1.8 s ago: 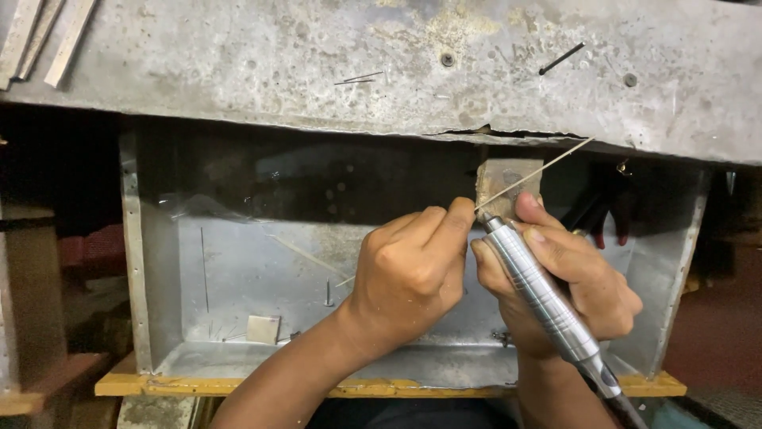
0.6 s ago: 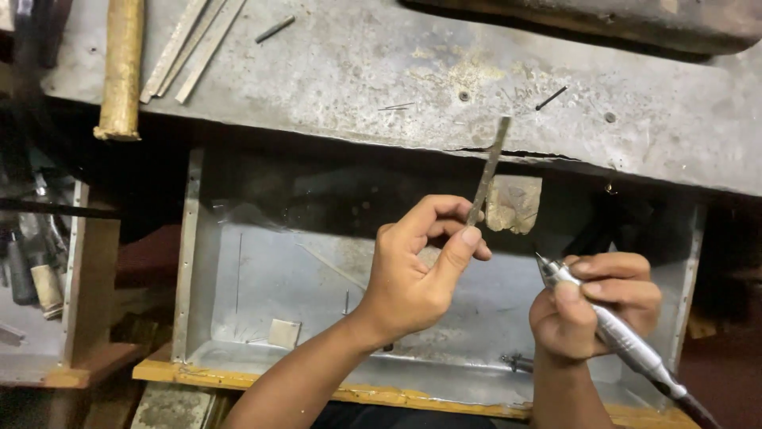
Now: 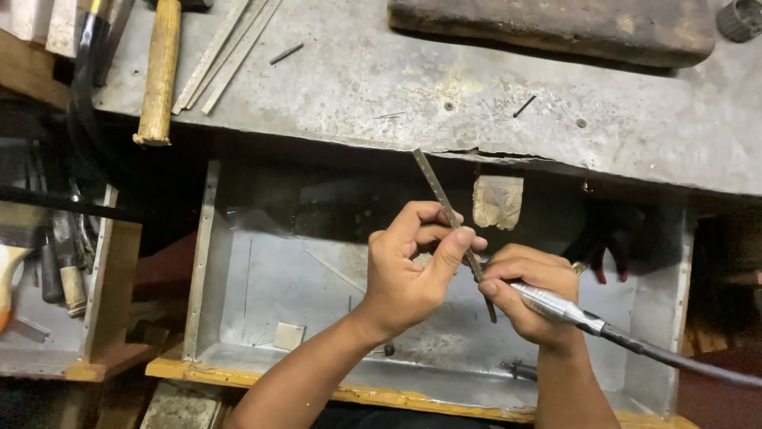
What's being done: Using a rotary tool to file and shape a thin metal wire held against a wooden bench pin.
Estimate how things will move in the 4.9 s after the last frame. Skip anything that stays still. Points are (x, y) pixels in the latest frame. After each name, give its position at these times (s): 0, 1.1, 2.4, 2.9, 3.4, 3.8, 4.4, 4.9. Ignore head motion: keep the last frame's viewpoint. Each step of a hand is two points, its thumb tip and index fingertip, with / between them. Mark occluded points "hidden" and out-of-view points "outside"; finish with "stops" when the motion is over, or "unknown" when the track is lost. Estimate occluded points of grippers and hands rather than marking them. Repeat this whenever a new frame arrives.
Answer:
thin flat metal strip: (460, 236) (479, 205) (489, 202) (489, 201) (489, 203) (488, 203) (488, 200) (491, 197)
silver rotary tool handpiece: (548, 304) (582, 302) (529, 275) stops
left hand: (468, 227)/(459, 224) (467, 219)/(477, 224) (451, 225)/(471, 208) (450, 225)/(470, 206) (450, 227)/(471, 207) (449, 227)/(471, 207) (453, 221)/(471, 211) (451, 220)/(469, 208)
right hand: (480, 275)/(478, 285) (530, 296)/(564, 267) (482, 236)/(520, 235) (476, 236)/(519, 238) (479, 235)/(520, 238) (476, 238)/(520, 235) stops

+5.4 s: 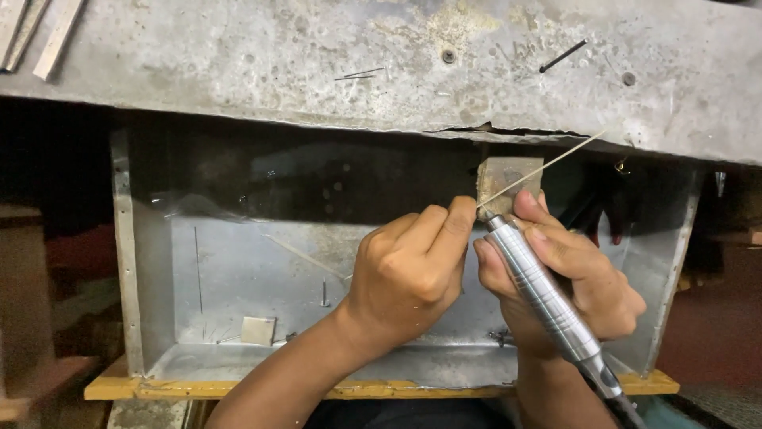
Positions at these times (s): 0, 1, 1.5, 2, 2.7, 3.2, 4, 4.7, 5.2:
thin flat metal strip: (495, 195) (500, 191) (501, 193) (514, 183) (516, 181) (516, 181) (517, 180) (529, 171) (534, 167)
left hand: (441, 226)/(467, 203) (438, 227)/(465, 206) (451, 236)/(475, 197) (453, 223)/(462, 233) (437, 229)/(466, 206) (442, 228)/(467, 216) (447, 225)/(468, 204) (454, 223)/(461, 233) (439, 229)/(465, 217)

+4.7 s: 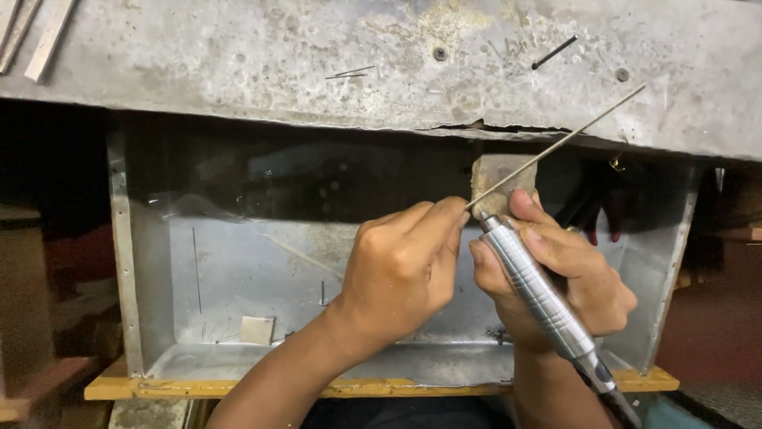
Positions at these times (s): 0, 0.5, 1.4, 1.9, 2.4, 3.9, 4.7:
thin flat metal strip: (523, 168) (527, 165) (527, 167) (527, 165) (536, 162) stops
left hand: (448, 221)/(455, 231) (433, 228)/(460, 215) (434, 230)/(461, 212) (434, 229)/(460, 206) (451, 222)/(462, 222) (433, 228)/(459, 211) (436, 226)/(461, 200)

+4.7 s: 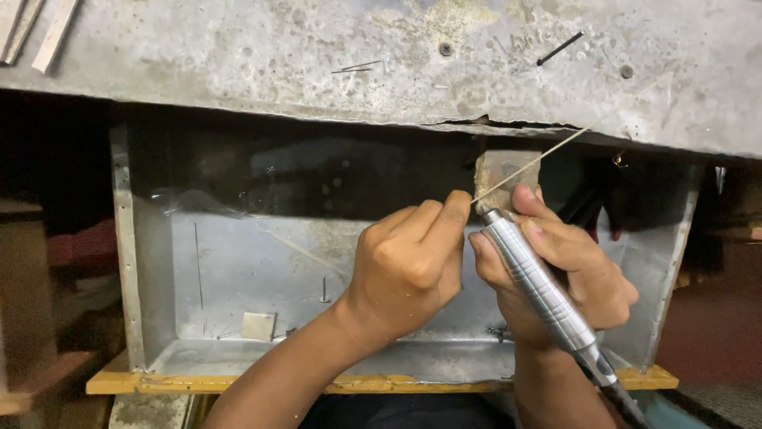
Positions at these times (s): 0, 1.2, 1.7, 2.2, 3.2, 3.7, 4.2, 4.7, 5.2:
thin flat metal strip: (544, 155) (443, 160) (388, 190) (399, 199) (483, 212) (495, 194) (490, 194) (497, 187) (501, 188)
silver rotary tool handpiece: (544, 290) (530, 321) (535, 335) (583, 317) (650, 302) (585, 318) (541, 300) (532, 293) (534, 293)
left hand: (440, 222)/(465, 196) (468, 247)/(461, 229) (406, 230)/(420, 236) (388, 220)/(330, 186) (460, 224)/(468, 216) (462, 224)/(466, 225) (459, 223)/(459, 225) stops
right hand: (469, 235)/(529, 236) (455, 296)/(452, 292) (454, 310)/(452, 304) (502, 288)/(500, 286) (655, 313)/(608, 256) (515, 286)/(561, 262) (480, 253)/(528, 243) (476, 251)/(526, 246) (472, 240)/(523, 246)

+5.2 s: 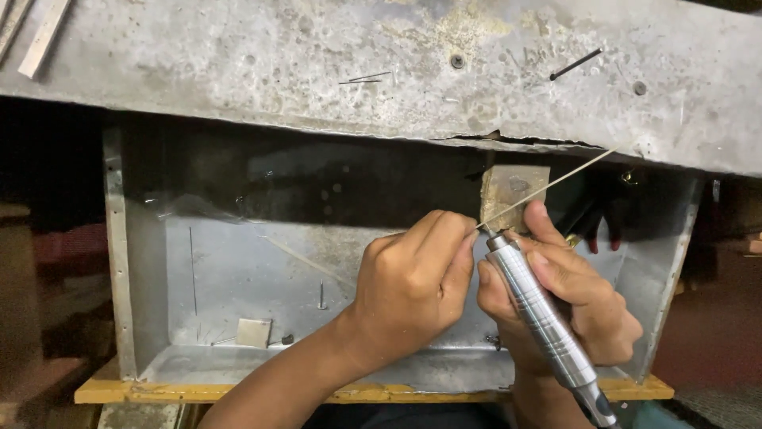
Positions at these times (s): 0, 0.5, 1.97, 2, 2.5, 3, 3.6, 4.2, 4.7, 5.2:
thin flat metal strip: (512, 207) (514, 205) (506, 212) (506, 212) (505, 211) (503, 213) (501, 213) stops
silver rotary tool handpiece: (544, 317) (554, 319) stops
left hand: (465, 236)/(468, 244) (466, 236)/(466, 250) (460, 240)/(479, 227) (459, 240)/(479, 227) (449, 247)/(478, 222) (446, 245)/(478, 231) (444, 247)/(478, 225) stops
right hand: (481, 259)/(533, 267) (493, 252)/(539, 268) (486, 254)/(544, 267) (486, 255)/(544, 268) (479, 256)/(540, 265) (482, 257)/(542, 264) (483, 255)/(543, 263) (490, 251)/(548, 266) (489, 248)/(546, 265) (494, 242)/(543, 265)

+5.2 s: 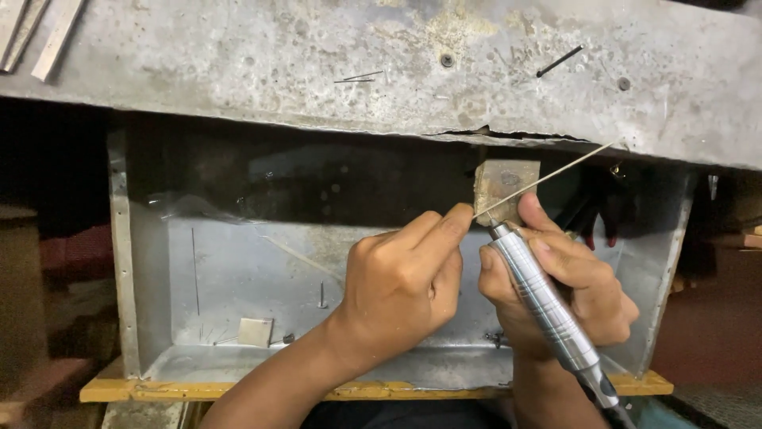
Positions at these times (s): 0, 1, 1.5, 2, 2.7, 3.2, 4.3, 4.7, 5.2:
thin flat metal strip: (488, 209) (475, 214) (476, 214) (475, 216) (475, 215) (471, 218) (469, 218) (471, 217) (460, 221)
left hand: (439, 242)/(471, 212) (456, 230)/(469, 210) (450, 230)/(471, 212) (438, 241)/(469, 211) (439, 242)/(469, 210) (439, 241)/(469, 208) (434, 243)/(468, 208) (433, 245)/(469, 209) (445, 239)/(467, 214)
right hand: (487, 234)/(534, 255) (487, 239)/(536, 257) (479, 243)/(532, 256) (473, 242)/(532, 254) (478, 240)/(534, 255) (492, 237)/(535, 256) (480, 240)/(533, 254) (476, 239)/(532, 253) (487, 248)/(538, 250)

